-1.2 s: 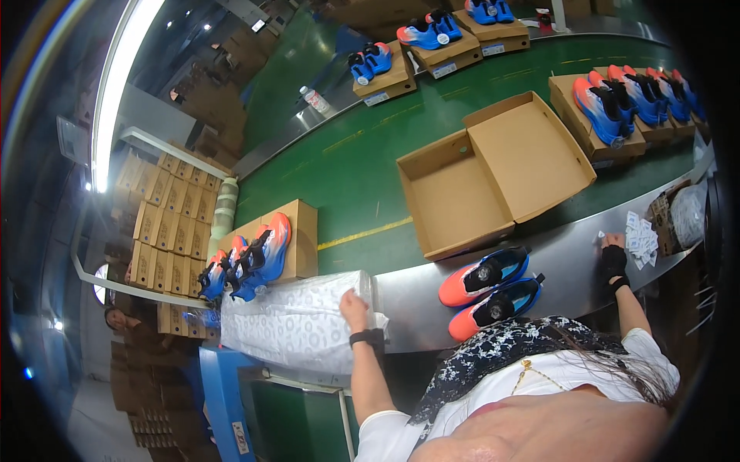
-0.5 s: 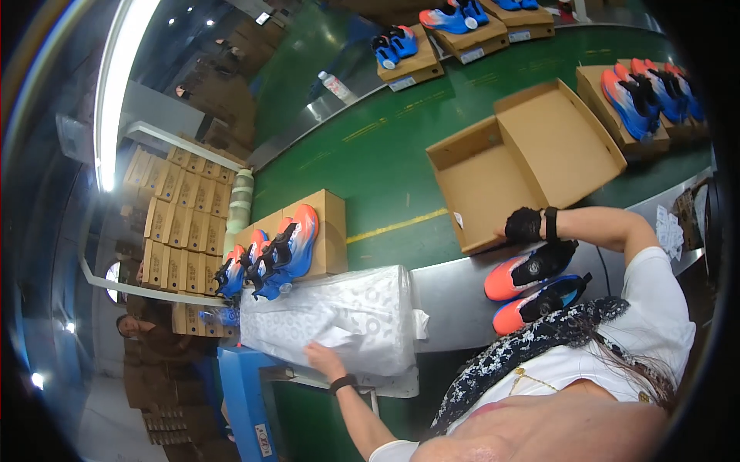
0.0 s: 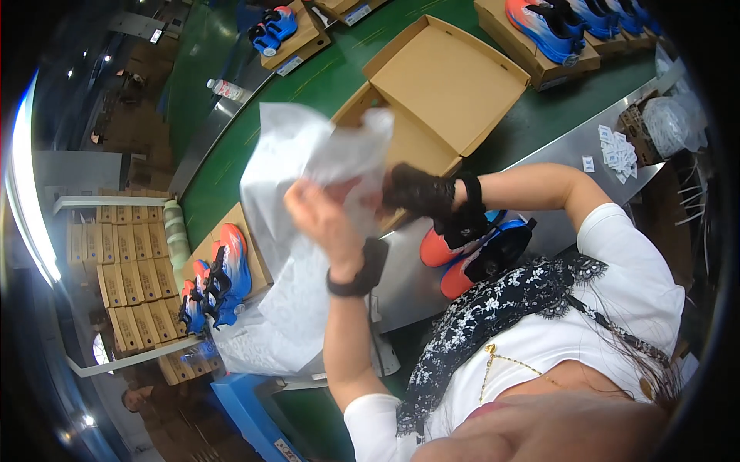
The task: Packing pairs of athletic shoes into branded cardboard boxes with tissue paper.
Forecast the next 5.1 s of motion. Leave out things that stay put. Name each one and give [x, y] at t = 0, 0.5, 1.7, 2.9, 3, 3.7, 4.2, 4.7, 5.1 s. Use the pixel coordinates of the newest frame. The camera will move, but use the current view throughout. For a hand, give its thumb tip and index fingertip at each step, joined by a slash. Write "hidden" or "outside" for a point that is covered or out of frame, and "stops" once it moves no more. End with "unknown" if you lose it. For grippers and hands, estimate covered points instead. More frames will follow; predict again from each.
brown 361° kids shoebox: [422, 115] [422, 115] [422, 115] [422, 115] [422, 115] [365, 159] [371, 167] [382, 158] [415, 175]
white patterned tissue sheet: [303, 214] [408, 128] [401, 125] [394, 99] [394, 99] [394, 99] hidden hidden hidden
coral and blue sneaker: [453, 239] [453, 239] [382, 146] hidden hidden hidden hidden hidden hidden
coral and blue sneaker: [488, 258] [488, 258] [488, 258] [402, 208] [357, 186] hidden hidden hidden hidden
left hand: [309, 184]/[316, 178] [370, 207]/[338, 199] [320, 228]/[322, 225] [408, 241]/[378, 213] [368, 208]/[354, 198] [318, 210]/[334, 204] [357, 214]/[359, 208] [358, 204]/[370, 199] [387, 231]/[403, 224]
right hand: [384, 207]/[370, 198] [519, 33]/[525, 36] [390, 155]/[396, 148] [431, 206]/[411, 187] [424, 184]/[412, 170] [435, 154]/[421, 137] [429, 183]/[405, 173] [434, 179]/[413, 167] [470, 213]/[451, 197]

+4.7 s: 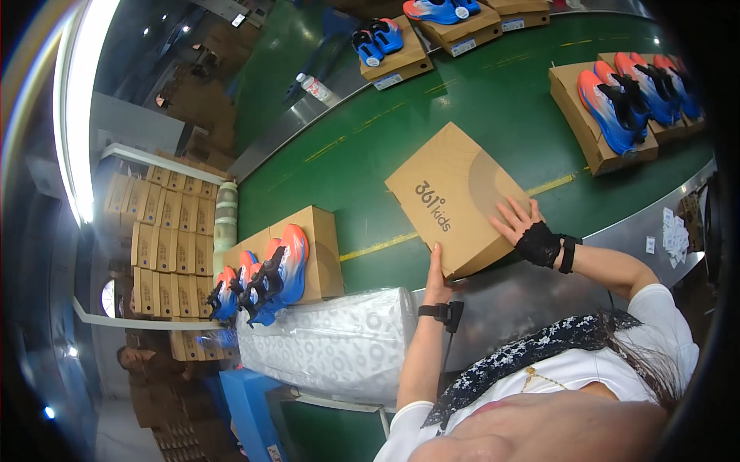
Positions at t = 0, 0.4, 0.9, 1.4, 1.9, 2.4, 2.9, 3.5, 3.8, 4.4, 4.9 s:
brown 361° kids shoebox: [458, 199] [486, 222] [492, 247] [342, 395] [328, 437] [328, 437] hidden hidden hidden hidden hidden
coral and blue sneaker: [244, 278] [244, 278] [244, 278] [244, 278] [244, 278] [258, 293] [254, 277] stops
pair of coral and blue sneakers: [613, 107] [613, 107] [613, 107] [613, 107] [613, 107] [613, 107] [613, 107] [613, 107] [590, 107] [530, 295] [534, 304]
brown 361° kids shoebox: [599, 122] [599, 122] [599, 122] [599, 122] [599, 122] [599, 122] [599, 122] [599, 122] [599, 122] [599, 122] [554, 125]
left hand: [436, 242]/[445, 238] [461, 274]/[473, 269] [473, 325]/[484, 313] outside/[375, 458] [295, 404]/[297, 402] [250, 310]/[259, 306] [266, 301]/[273, 297] [324, 312]/[331, 302] [377, 329]/[378, 322] [508, 241]/[495, 230] [540, 267]/[528, 269]
right hand: [512, 231]/[496, 216] [541, 272]/[528, 253] [558, 311]/[546, 297] [511, 350]/[486, 354] [476, 311]/[460, 300] [459, 279]/[464, 264] [458, 283]/[460, 269] [470, 269]/[472, 259] [579, 109]/[577, 101] [555, 274]/[555, 273] [573, 169]/[555, 148]

